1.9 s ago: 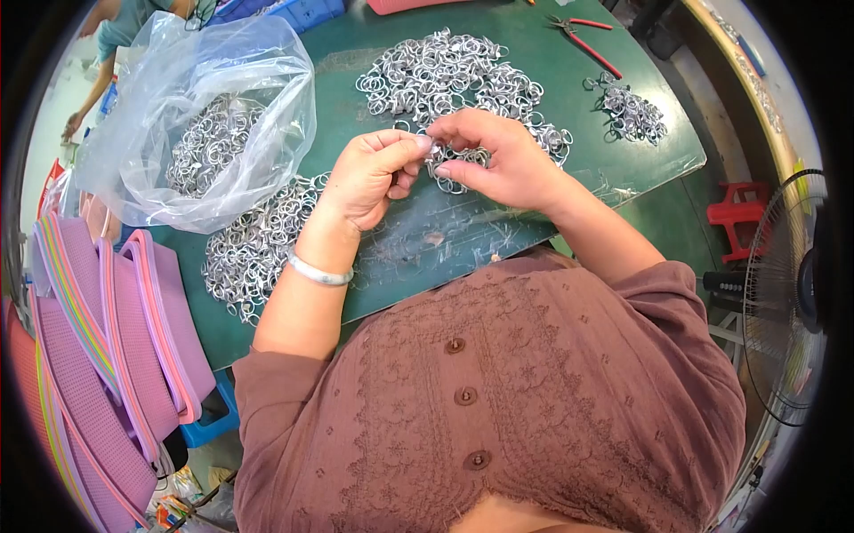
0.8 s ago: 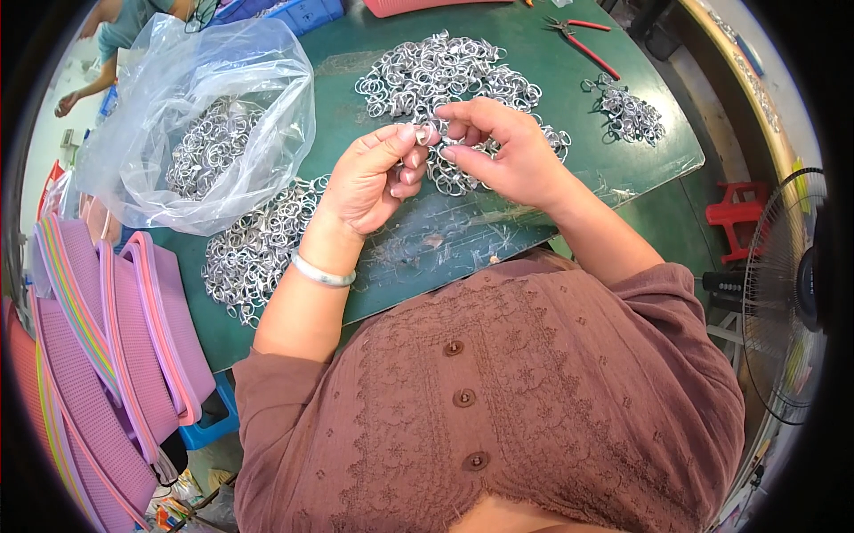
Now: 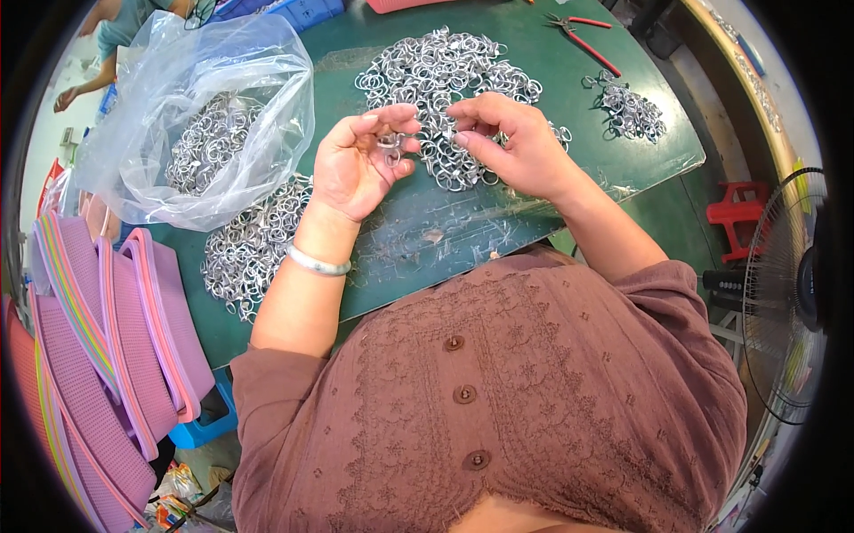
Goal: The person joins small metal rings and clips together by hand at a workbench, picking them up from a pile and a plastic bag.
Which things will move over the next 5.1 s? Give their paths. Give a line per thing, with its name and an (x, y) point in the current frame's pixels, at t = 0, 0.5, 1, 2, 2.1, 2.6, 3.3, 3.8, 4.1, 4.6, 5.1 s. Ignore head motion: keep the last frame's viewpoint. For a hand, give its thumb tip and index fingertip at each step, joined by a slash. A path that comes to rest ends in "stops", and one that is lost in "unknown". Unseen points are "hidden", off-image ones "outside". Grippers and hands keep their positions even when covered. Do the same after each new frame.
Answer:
silver metal ring: hidden hidden (427, 153) (434, 122) (423, 120) (423, 129) (440, 134) stops
left hand: (373, 116)/(409, 111) (416, 166)/(425, 153) (425, 151)/(430, 148) (421, 128)/(425, 129) (412, 126)/(416, 126) (412, 128)/(418, 131) (431, 137)/(434, 139) (436, 141)/(439, 139) (434, 135)/(442, 139) (427, 130)/(433, 135) (434, 139)/(437, 139)
right hand: (462, 137)/(453, 114) (462, 142)/(453, 126) (441, 163)/(422, 138) (442, 129)/(439, 126) (433, 128)/(431, 121) (442, 139)/(438, 125) (444, 141)/(427, 123) (446, 143)/(428, 123) (448, 141)/(428, 125) (439, 136)/(424, 119) (441, 138)/(421, 121)

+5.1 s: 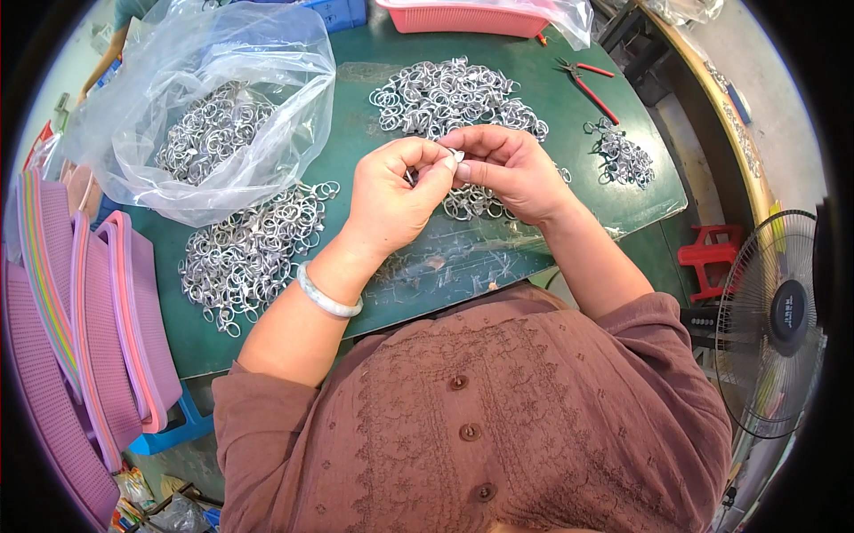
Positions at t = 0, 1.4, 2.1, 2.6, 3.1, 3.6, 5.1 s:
silver metal ring: (456, 157) (453, 154) (429, 136) (403, 133) hidden hidden hidden
silver metal ring: hidden hidden hidden hidden hidden (422, 143) (449, 152)
left hand: (450, 165)/(453, 165) (446, 163)/(450, 164) (418, 137)/(438, 138) (397, 129)/(422, 123) (401, 156)/(396, 147) (419, 151)/(417, 149) (436, 156)/(439, 159)
right hand: (458, 165)/(440, 146) (455, 167)/(442, 143) (467, 154)/(463, 125) (471, 145)/(466, 125) (468, 146)/(463, 132) (459, 160)/(456, 139) (455, 162)/(443, 138)

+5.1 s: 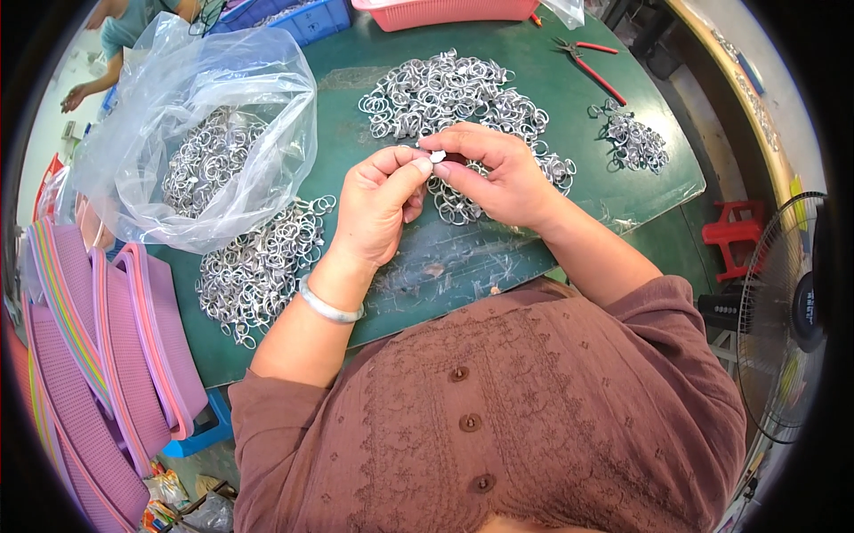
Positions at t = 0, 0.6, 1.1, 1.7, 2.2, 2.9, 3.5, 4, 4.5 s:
silver metal ring: (436, 157) (422, 147) (410, 147) hidden hidden hidden hidden hidden hidden
silver metal ring: hidden hidden hidden (403, 152) (435, 164) (439, 160) (437, 159) (437, 160) (411, 144)
left hand: (424, 163)/(428, 165) (406, 143)/(426, 150) (398, 148)/(426, 148) (399, 165)/(401, 149) (423, 169)/(426, 157) (425, 170)/(436, 155) (423, 161)/(429, 157) (427, 160)/(433, 157) (391, 144)/(419, 146)
right hand: (444, 167)/(428, 144) (446, 164)/(435, 129) (454, 156)/(443, 129) (453, 153)/(444, 130) (438, 185)/(423, 148) (443, 183)/(424, 157) (446, 171)/(435, 145) (447, 168)/(433, 141) (454, 166)/(445, 133)

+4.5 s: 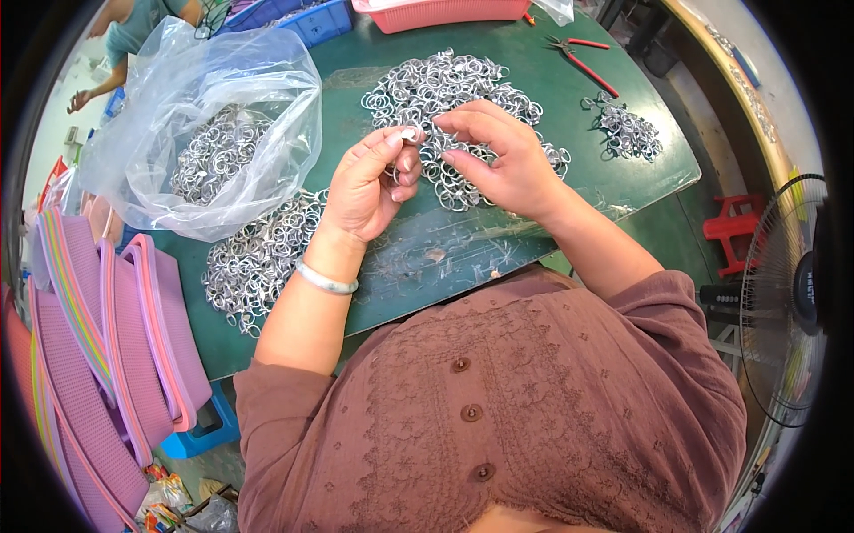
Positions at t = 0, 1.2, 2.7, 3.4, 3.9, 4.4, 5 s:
left hand: (393, 135)/(419, 136) (216, 95)/(207, 85) (417, 111)/(425, 118) (411, 113)/(416, 116) (413, 121)/(420, 120) (409, 117)/(414, 121) (414, 122)/(414, 122)
right hand: (452, 154)/(443, 123) (429, 144)/(424, 140) (434, 114)/(425, 102) (432, 118)/(424, 101) (434, 123)/(412, 95) (429, 130)/(411, 101) (434, 130)/(418, 102)

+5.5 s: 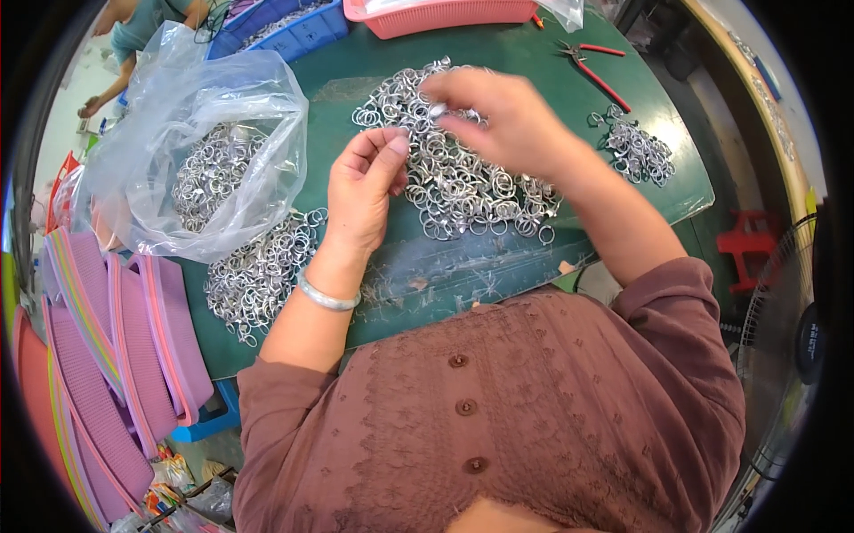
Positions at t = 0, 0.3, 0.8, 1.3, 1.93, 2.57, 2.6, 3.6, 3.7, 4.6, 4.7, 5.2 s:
silver metal ring: (438, 111) (605, 110) hidden hidden hidden hidden hidden hidden hidden hidden hidden hidden
silver metal ring: hidden hidden hidden hidden (418, 148) (419, 140) (419, 140) (420, 148) (417, 147) (390, 139) (385, 136) hidden
left hand: (401, 140)/(405, 138) (404, 161)/(409, 152) (410, 173)/(408, 162) (400, 174)/(401, 168) (404, 164)/(405, 151) (410, 153)/(413, 148) (410, 153)/(413, 148) (404, 145)/(415, 147) (402, 145)/(412, 147) (379, 140)/(400, 141) (374, 135)/(398, 131) (400, 164)/(398, 156)
right hand: (445, 119)/(431, 91) (609, 116)/(604, 98) (614, 119)/(613, 98) (450, 142)/(440, 134) (432, 145)/(430, 140) (429, 135)/(421, 133) (429, 136)/(419, 132) (426, 157)/(414, 136) (427, 155)/(411, 133) (432, 134)/(429, 118) stops

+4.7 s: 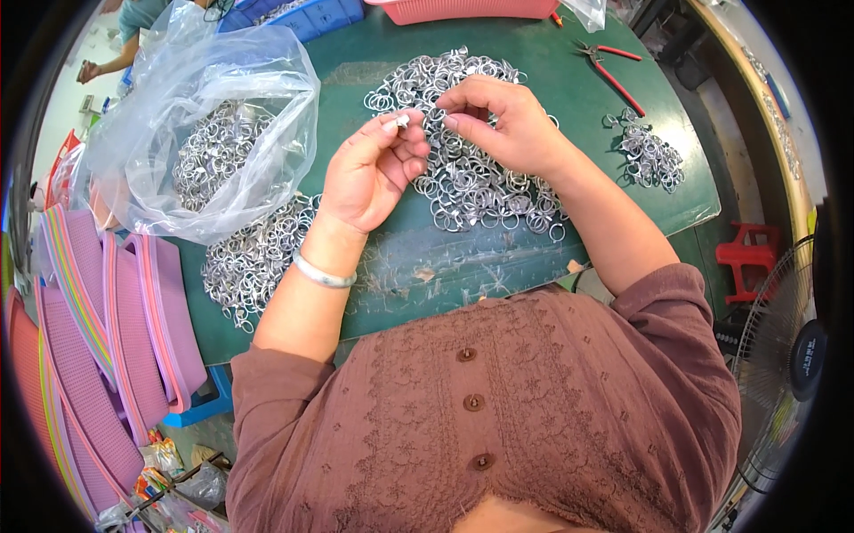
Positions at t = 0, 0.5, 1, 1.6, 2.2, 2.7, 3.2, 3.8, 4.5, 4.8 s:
silver metal ring: hidden hidden (412, 127) (432, 128) (430, 122) (424, 125) (403, 127) (381, 137) hidden hidden
left hand: (391, 119)/(415, 116) (413, 151)/(412, 143) (403, 128)/(410, 135) (418, 134)/(430, 141) (416, 129)/(429, 125) (409, 128)/(428, 126) (403, 128)/(423, 125) (368, 119)/(395, 103) (406, 131)/(410, 142) (416, 133)/(416, 148)
right hand: (450, 122)/(447, 107) (448, 125)/(445, 110) (447, 141)/(433, 117) (438, 142)/(427, 116) (443, 133)/(432, 108) (444, 134)/(432, 110) (448, 126)/(441, 108) (451, 121)/(443, 103) (447, 133)/(430, 108) (441, 147)/(424, 126)

